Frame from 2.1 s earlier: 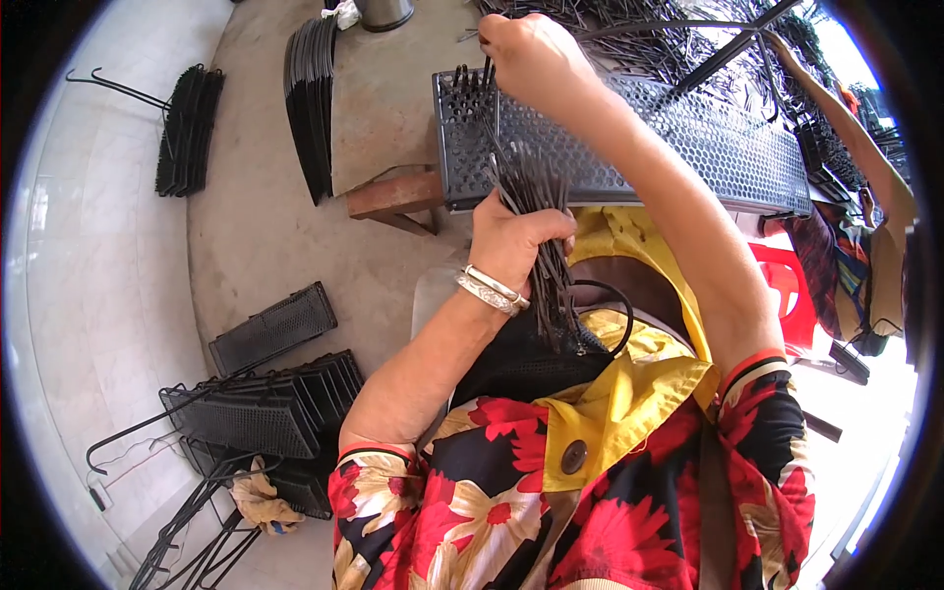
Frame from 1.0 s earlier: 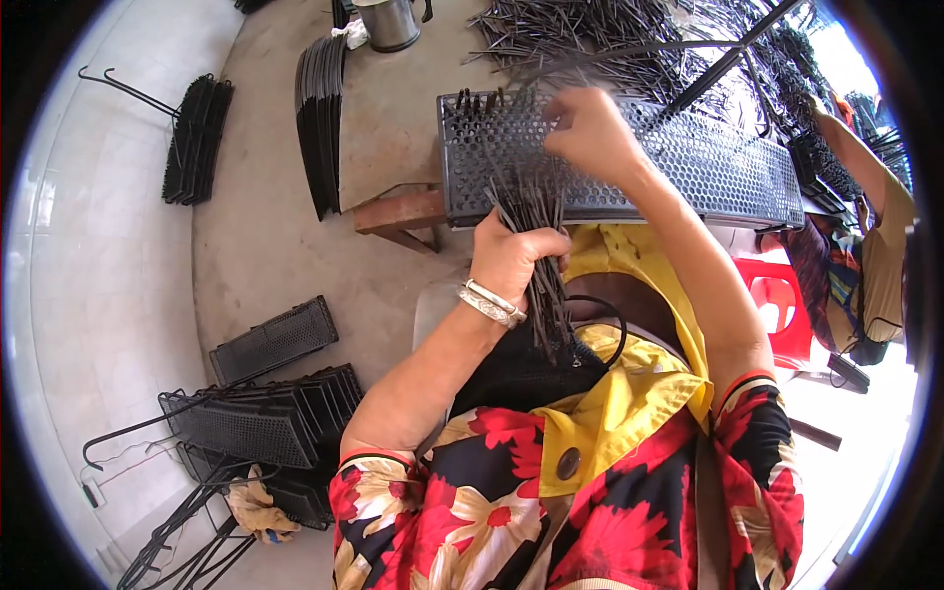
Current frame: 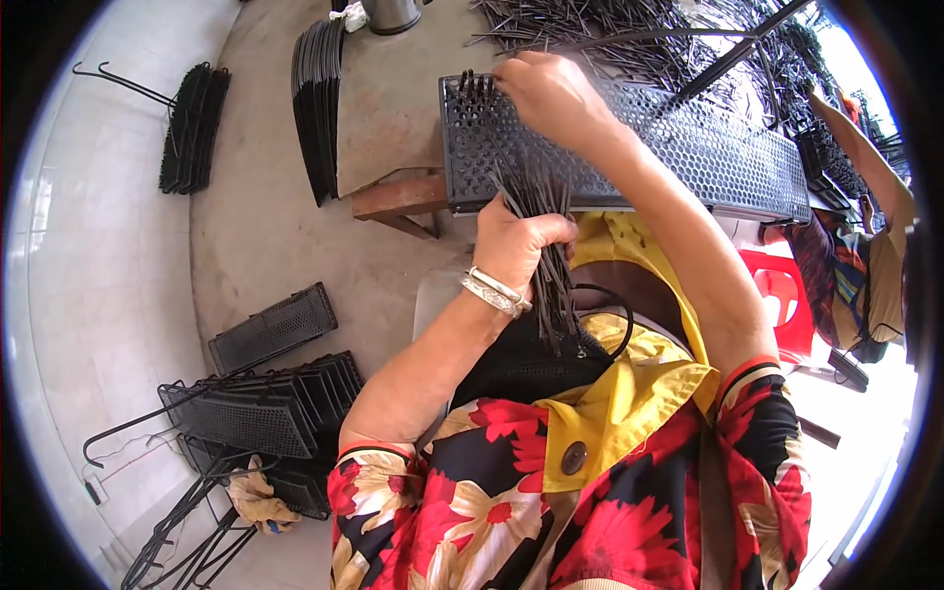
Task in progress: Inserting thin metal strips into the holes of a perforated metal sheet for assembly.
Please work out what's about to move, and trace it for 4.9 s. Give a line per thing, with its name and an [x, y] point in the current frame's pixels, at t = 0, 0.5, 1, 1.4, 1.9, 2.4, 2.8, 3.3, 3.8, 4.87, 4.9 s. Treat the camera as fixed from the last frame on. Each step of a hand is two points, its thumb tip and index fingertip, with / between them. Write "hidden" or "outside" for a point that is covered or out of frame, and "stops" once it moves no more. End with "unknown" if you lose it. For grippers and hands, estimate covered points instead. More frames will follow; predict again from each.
bundle of thin dark metal strips: [541, 243] [546, 240] [545, 241] [545, 249] [537, 227] [506, 220] [524, 182] [558, 177] [588, 182] [571, 172] [572, 166]
thin dark metal strip: hidden hidden [483, 66] [465, 87] hidden hidden hidden hidden hidden hidden hidden
left hand: [572, 234]/[558, 203] [575, 233]/[560, 205] [574, 232]/[562, 202] [573, 236]/[561, 209] [562, 221]/[557, 205] [521, 201]/[505, 168] [573, 171]/[549, 137] [620, 190]/[576, 123] [657, 219]/[631, 144] [629, 195]/[619, 180] [624, 190]/[614, 176]
right hand: [499, 86]/[502, 70] [510, 134]/[499, 100] [492, 50]/[506, 23] [470, 71]/[465, 56] [489, 92]/[497, 77] [561, 242]/[533, 224] [588, 195]/[543, 206] [597, 196]/[576, 190] [610, 203]/[583, 191] [595, 192]/[585, 178] [593, 191]/[582, 178]

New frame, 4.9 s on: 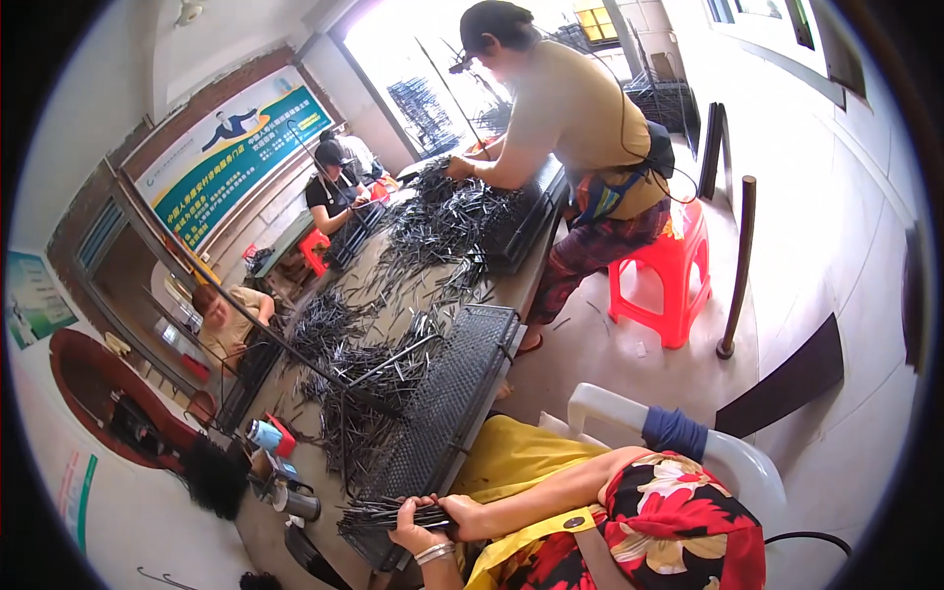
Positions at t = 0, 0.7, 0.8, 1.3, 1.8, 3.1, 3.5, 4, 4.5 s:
bundle of thin dark metal strips: [395, 515] [364, 581] [377, 582] [390, 578] [424, 558] [401, 562] stops
left hand: [409, 503]/[404, 501] [362, 566]/[371, 567] [370, 568]/[376, 570] [389, 564]/[394, 564] [437, 552]/[438, 548] [409, 551]/[411, 550] [407, 555]/[410, 554] [414, 551]/[419, 551] [416, 552]/[418, 553]
right hand: [430, 502]/[418, 505] [434, 462]/[440, 478] [437, 460]/[443, 476] [443, 472]/[452, 483] [413, 533]/[413, 527] [329, 492]/[329, 486] [327, 500]/[326, 494] [336, 507]/[335, 502] [359, 528]/[357, 521]

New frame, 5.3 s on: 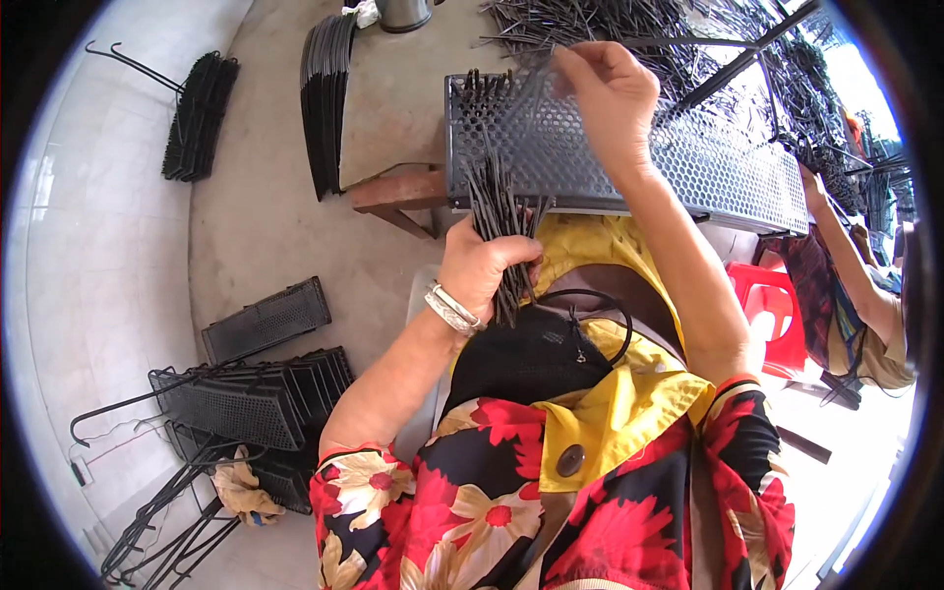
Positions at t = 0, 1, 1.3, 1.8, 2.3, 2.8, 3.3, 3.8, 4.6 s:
bundle of thin dark metal strips: [499, 226] [478, 214] [491, 228] [498, 241] [498, 235] [493, 229] [493, 226] [503, 226] [504, 232]
thin dark metal strip: hidden [532, 157] [513, 180] hidden hidden hidden hidden hidden hidden
thin dark metal strip: hidden hidden hidden [569, 130] [530, 84] hidden hidden hidden hidden
thin dark metal strip: hidden hidden hidden hidden hidden [528, 194] [527, 75] [507, 80] hidden
left hand: [537, 245]/[529, 229] [519, 222]/[517, 201] [530, 235]/[531, 226] [532, 248]/[532, 242] [536, 251]/[529, 243] [536, 248]/[526, 238] [535, 243]/[528, 232] [535, 249]/[530, 239] [541, 254]/[531, 246]
right hand: [560, 55]/[563, 55] [560, 91]/[557, 93] [517, 141]/[528, 130] [604, 112]/[605, 105] [557, 65]/[559, 57] [530, 157]/[524, 151] [548, 44]/[549, 37] [508, 67]/[510, 55] [556, 47]/[560, 37]

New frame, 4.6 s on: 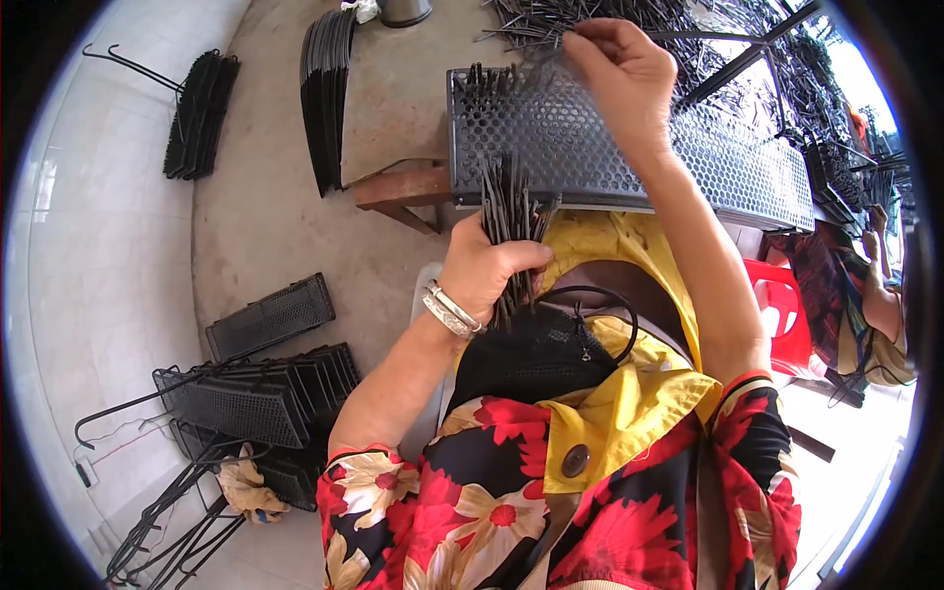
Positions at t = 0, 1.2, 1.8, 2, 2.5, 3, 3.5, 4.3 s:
bundle of thin dark metal strips: [509, 229] [514, 228] [444, 200] [462, 202] [462, 208] stops
thin dark metal strip: hidden [550, 149] [524, 158] [517, 178] hidden hidden hidden hidden
thin dark metal strip: hidden hidden hidden hidden [527, 88] [476, 72] [477, 74] hidden
left hand: [547, 251]/[536, 243] [548, 251]/[536, 234] [498, 197]/[487, 190] [515, 208]/[501, 196] [498, 212]/[489, 200] stops
right hand: [561, 39]/[565, 29] [558, 94]/[556, 96] [529, 90]/[532, 96] [505, 125]/[514, 133] [540, 56]/[549, 59] [484, 33]/[505, 31] [476, 37]/[491, 32] [450, 69]/[453, 61]

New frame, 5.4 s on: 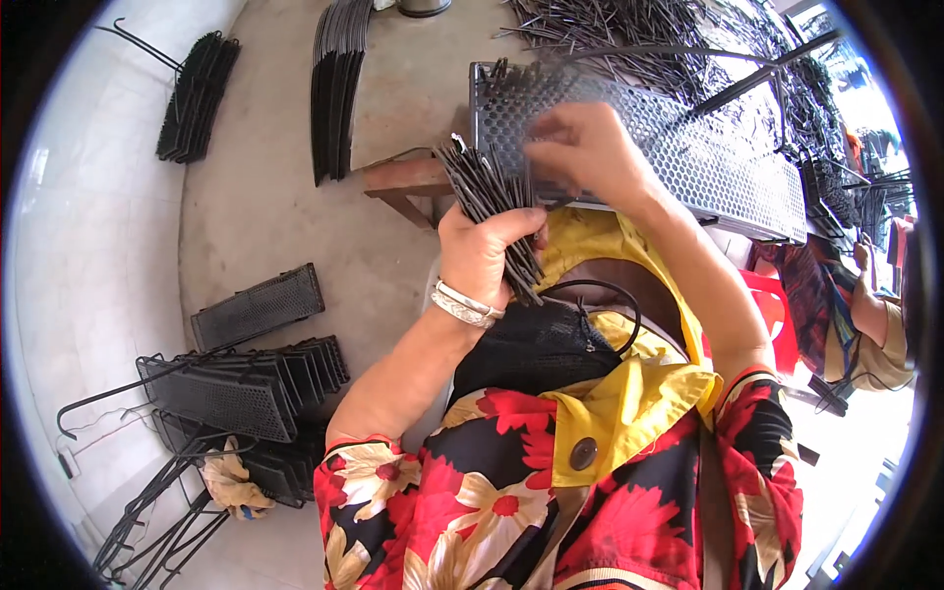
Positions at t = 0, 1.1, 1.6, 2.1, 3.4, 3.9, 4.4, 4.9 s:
thin dark metal strip: hidden hidden [554, 180] [536, 75] hidden hidden hidden hidden
thin dark metal strip: hidden hidden hidden hidden hidden [559, 88] [537, 69] hidden
left hand: [540, 216]/[532, 207] [527, 213]/[521, 204] [532, 216]/[521, 200] [529, 213]/[520, 204] [530, 214]/[524, 201] [525, 211]/[520, 200] stops
right hand: [531, 142]/[536, 129] [513, 113]/[517, 92] [577, 132]/[568, 128] [556, 58]/[554, 44] [523, 112]/[529, 93] [574, 68]/[574, 57] [550, 42]/[562, 37] [520, 83]/[518, 72]

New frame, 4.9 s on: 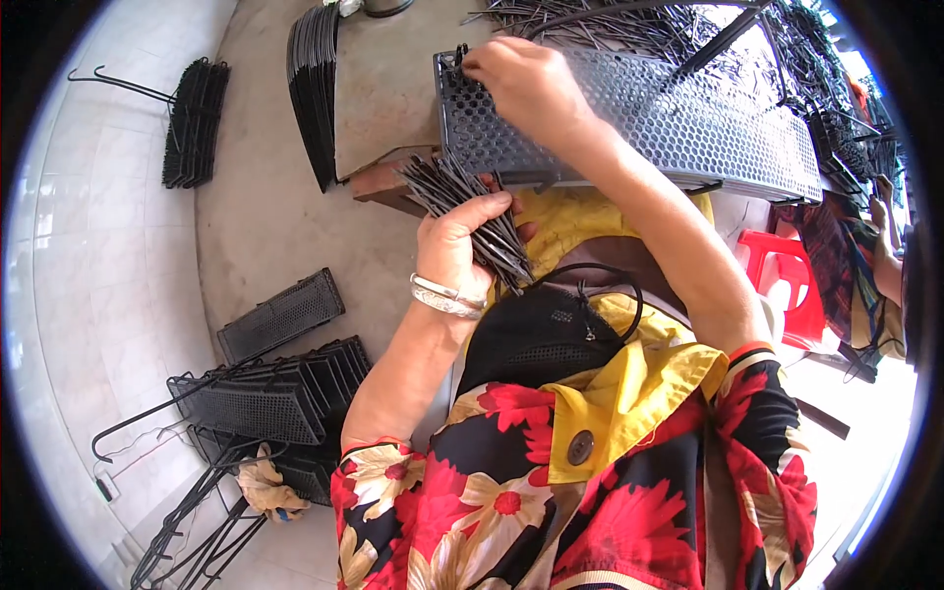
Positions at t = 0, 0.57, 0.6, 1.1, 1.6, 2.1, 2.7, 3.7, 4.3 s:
bundle of thin dark metal strips: [469, 212] [466, 213] [464, 212] [475, 209] [473, 211] [484, 212] stops
thin dark metal strip: hidden [517, 173] [513, 157] [469, 59] hidden hidden hidden hidden hidden
thin dark metal strip: hidden hidden hidden hidden hidden [535, 176] [517, 56] hidden hidden
thin dark metal strip: hidden hidden hidden hidden hidden hidden hidden [556, 97] [482, 62]
left hand: [498, 198]/[492, 185] [495, 196]/[489, 185] [492, 195]/[487, 184] [503, 194]/[500, 188] [511, 198]/[506, 191] [519, 203]/[517, 195] [528, 207]/[522, 201] stops
right hand: [477, 68]/[472, 58] [511, 137]/[510, 127] [516, 115]/[514, 106] [466, 31]/[474, 24] [468, 86]/[457, 72] [540, 136]/[539, 121] [527, 24]/[534, 17] [582, 57]/[579, 62] [491, 53]/[488, 32]

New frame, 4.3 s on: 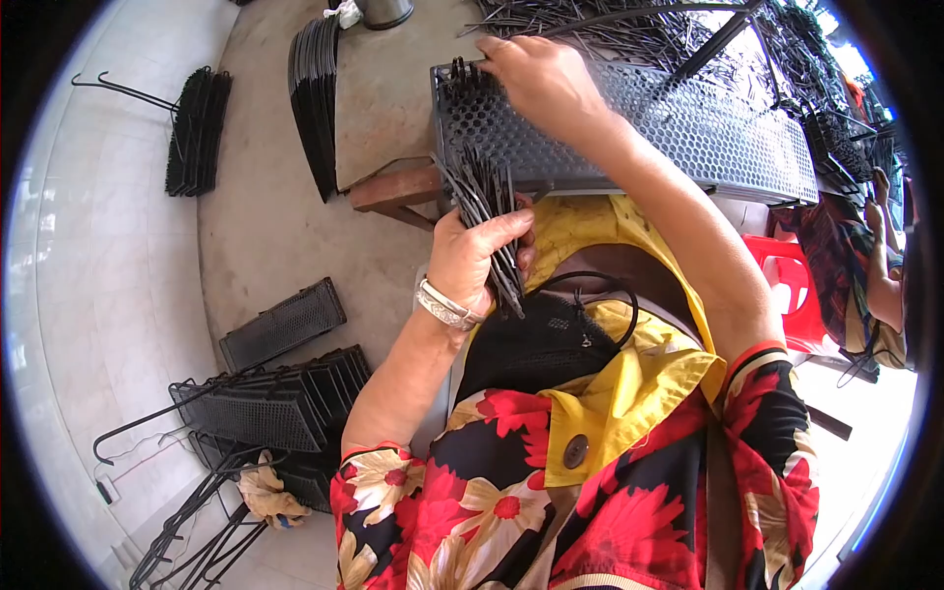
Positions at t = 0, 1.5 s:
right hand: [488, 65]/[484, 44] [548, 38]/[548, 29]

